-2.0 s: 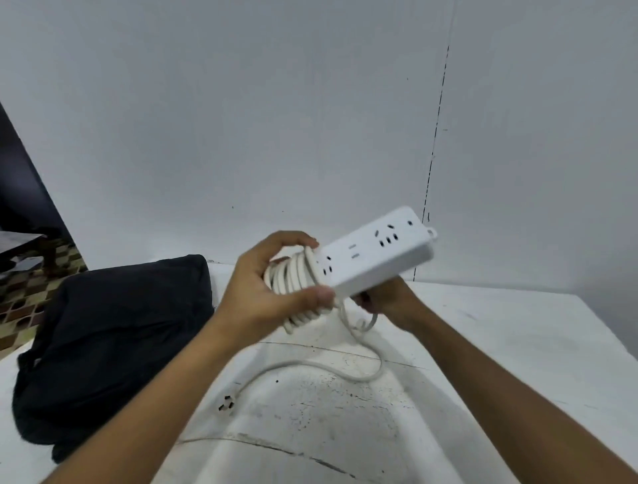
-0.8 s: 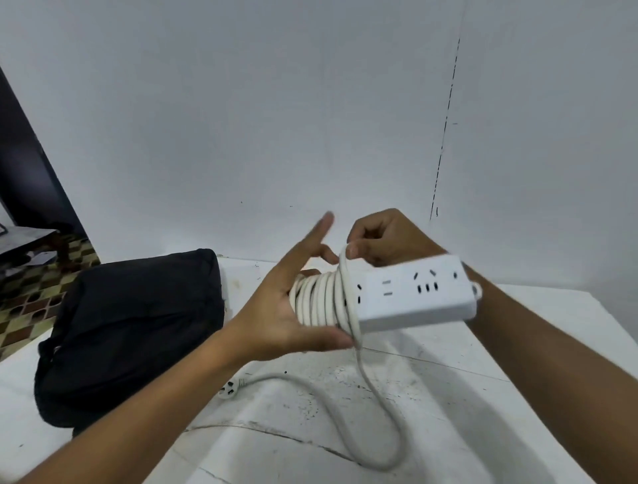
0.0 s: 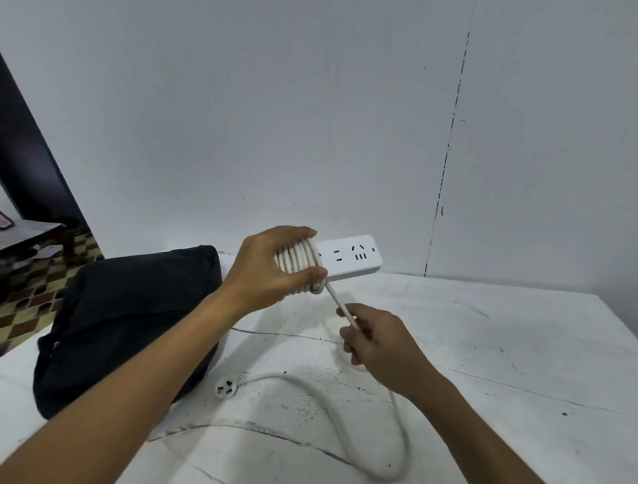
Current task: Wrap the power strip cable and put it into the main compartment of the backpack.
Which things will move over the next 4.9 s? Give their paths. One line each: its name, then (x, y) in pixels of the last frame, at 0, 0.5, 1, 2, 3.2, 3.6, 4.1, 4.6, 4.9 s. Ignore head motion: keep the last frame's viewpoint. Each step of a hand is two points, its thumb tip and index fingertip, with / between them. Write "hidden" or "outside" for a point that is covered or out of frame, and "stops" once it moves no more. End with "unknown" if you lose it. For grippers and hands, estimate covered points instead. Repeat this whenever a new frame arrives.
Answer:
white power strip with cable: (324, 259) (315, 281) (359, 303) (305, 284) (315, 279) (288, 271) (317, 366) (298, 314) (293, 291)
left hand: (329, 272)/(315, 234) (318, 297)/(318, 259) (334, 312)/(342, 254) (303, 298)/(300, 270) (303, 284)/(295, 263) (286, 283)/(278, 258) (307, 366)/(319, 338) (267, 319)/(283, 294) (284, 294)/(272, 274)
right hand: (344, 323)/(334, 316) (340, 323)/(342, 333) (355, 270)/(357, 271) (345, 351)/(351, 372) (332, 341)/(321, 342) (348, 366)/(344, 378) (354, 279)/(350, 275) (335, 305)/(331, 317) (327, 340)/(317, 338)

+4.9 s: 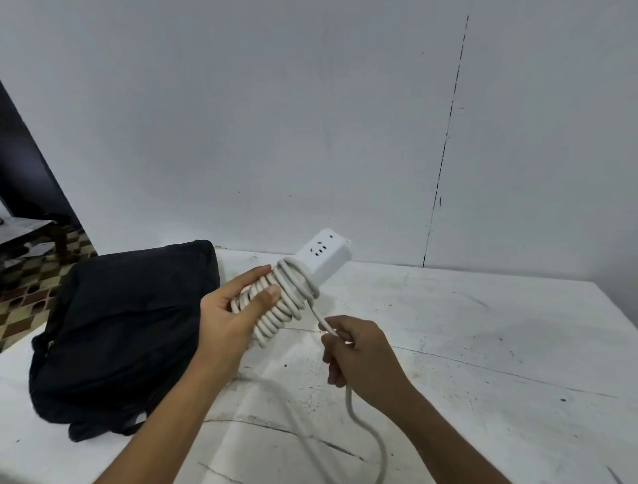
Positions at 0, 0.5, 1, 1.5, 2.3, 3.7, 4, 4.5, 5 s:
white power strip with cable: (293, 284) (292, 293) (325, 370) (301, 284) (284, 290) (314, 318) (329, 365) (321, 408) (235, 397)
left hand: (284, 288)/(271, 268) (293, 310)/(286, 280) (309, 361)/(323, 335) (276, 285)/(285, 267) (282, 304)/(278, 277) (305, 326)/(301, 299) (321, 360)/(320, 337) (309, 407)/(297, 327) (142, 370)/(138, 356)
right hand: (328, 334)/(318, 332) (358, 370)/(364, 387) (337, 287)/(341, 292) (325, 292)/(308, 294) (400, 394)/(386, 389) (343, 376)/(331, 375) (343, 333)/(349, 344) (317, 366)/(297, 405) (242, 368)/(225, 392)

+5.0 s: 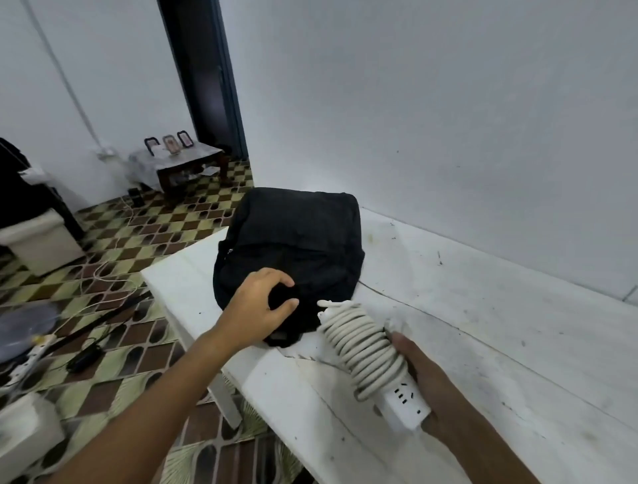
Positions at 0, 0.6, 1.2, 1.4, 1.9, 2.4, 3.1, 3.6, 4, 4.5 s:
white power strip with cable: (373, 361) (311, 289) (292, 285) (288, 281) (311, 213) (337, 225) (347, 242) (351, 242) (362, 244) (365, 243)
black backpack: (291, 259) (270, 250) (244, 240) (243, 231) (243, 222) (250, 222) (291, 232) (320, 247) stops
left hand: (297, 301)/(293, 287) (273, 267)/(276, 267) (270, 167)/(278, 171) (264, 149)/(278, 149) (276, 132)/(289, 133) (303, 150)/(308, 154) (297, 173)/(309, 176) (320, 225)/(332, 210) (324, 221)/(331, 201) (324, 207)/(332, 181)
right hand: (388, 338)/(362, 352) (330, 268)/(309, 278) (302, 264)/(293, 280) (294, 261)/(290, 272) (299, 226)/(320, 204) (342, 228)/(348, 221) (341, 275)/(354, 246) (346, 246)/(353, 237) (339, 240)/(351, 232) (338, 233)/(346, 220)

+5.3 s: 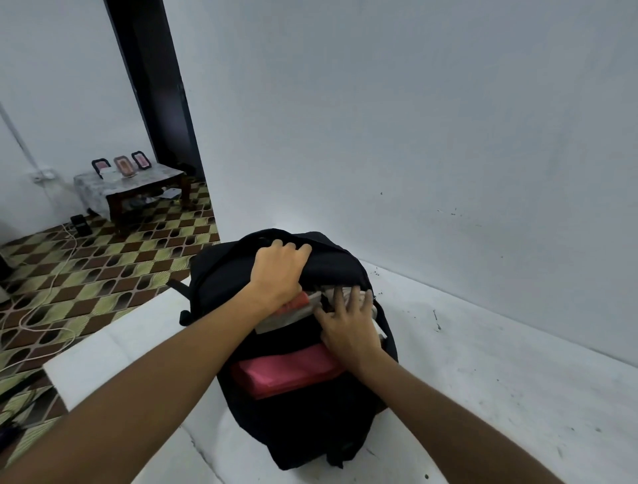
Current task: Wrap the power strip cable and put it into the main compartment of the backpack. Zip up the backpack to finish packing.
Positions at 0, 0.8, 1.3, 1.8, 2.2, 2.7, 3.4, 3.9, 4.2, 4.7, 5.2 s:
white power strip with cable: (354, 307) (329, 285) (336, 287) (343, 290) hidden hidden hidden hidden hidden hidden hidden
black backpack: (294, 344) (305, 336) (306, 335) (304, 338) (302, 342) (280, 361) stops
left hand: (293, 273)/(301, 248) (289, 254)/(301, 239) (285, 263)/(300, 250) (305, 293)/(295, 261) (279, 303)/(252, 273) (213, 478)/(246, 437) (212, 369)/(182, 350) (200, 380)/(180, 353) (242, 336)/(241, 302) (369, 327)/(383, 332) (369, 322)/(378, 335)
right hand: (335, 335)/(332, 317) (339, 314)/(331, 291) (327, 292)/(332, 288) (358, 300)/(350, 297) (382, 344)/(384, 337) (367, 374)/(372, 370) (374, 341)/(363, 330) (380, 346)/(372, 356) (388, 345)/(376, 344) (392, 341)/(384, 338) (388, 410)/(375, 416)

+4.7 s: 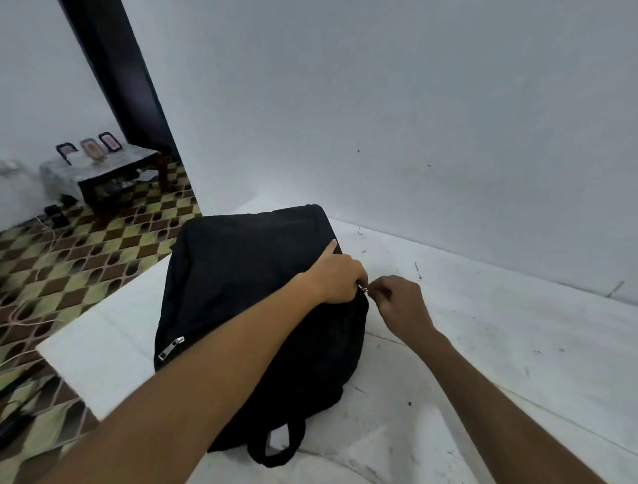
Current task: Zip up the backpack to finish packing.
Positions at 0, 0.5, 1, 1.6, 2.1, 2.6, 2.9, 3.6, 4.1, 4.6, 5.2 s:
black backpack: (264, 314) (266, 315) (257, 323) (258, 326) (268, 316) (273, 316) (267, 303) (257, 306) (256, 316) (254, 327) (266, 333)
left hand: (352, 280)/(366, 284) (352, 276)/(361, 288) (368, 338)/(326, 325) (339, 355)/(314, 363) (162, 315)/(165, 316) (181, 320)/(176, 308) (182, 329)/(182, 307) (189, 347)/(192, 330) (196, 390)/(181, 366) (273, 417)/(236, 425) (284, 428)/(278, 426)
right hand: (375, 291)/(367, 289) (372, 351)/(361, 357) (340, 409)/(336, 414) (255, 443)/(275, 467) (211, 354)/(226, 367) (152, 295)/(156, 295) (179, 299)/(170, 291) (186, 328)/(177, 309) (216, 287)/(186, 304) (239, 329)/(233, 334) (288, 428)/(281, 401)

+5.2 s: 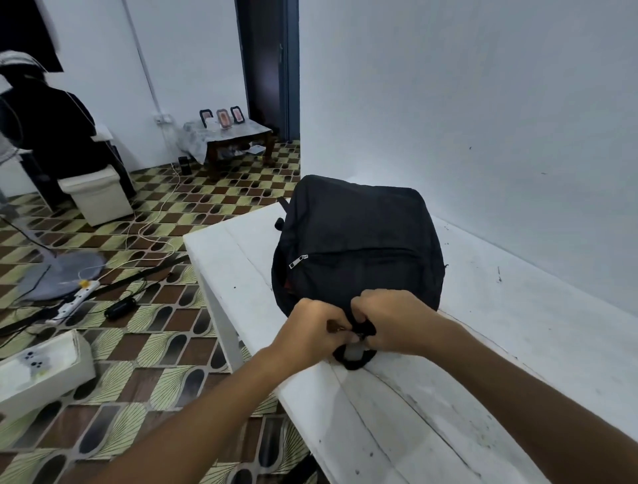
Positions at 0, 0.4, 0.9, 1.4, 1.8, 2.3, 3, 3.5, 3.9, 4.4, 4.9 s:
black backpack: (359, 259) (361, 261) (359, 259) (356, 258) (354, 258) (359, 218) (374, 166) (383, 157) (376, 171) (497, 164) (620, 208)
left hand: (354, 334)/(349, 331) (327, 322)/(313, 330) (272, 300)/(263, 305) (282, 250)/(278, 249) (327, 348)/(342, 311) (332, 229)/(346, 219) (423, 126)/(382, 91) (363, 121)/(351, 112) (343, 130)/(337, 121) (460, 90)/(449, 85) (575, 95)/(585, 88)
right hand: (358, 334)/(356, 314) (368, 324)/(373, 323) (302, 323)/(301, 302) (298, 311)/(313, 303) (393, 343)/(378, 291) (406, 253)/(417, 245) (428, 33)/(435, 29) (451, 33)/(459, 43) (430, 138)/(460, 115) (612, 123)/(620, 127) outside

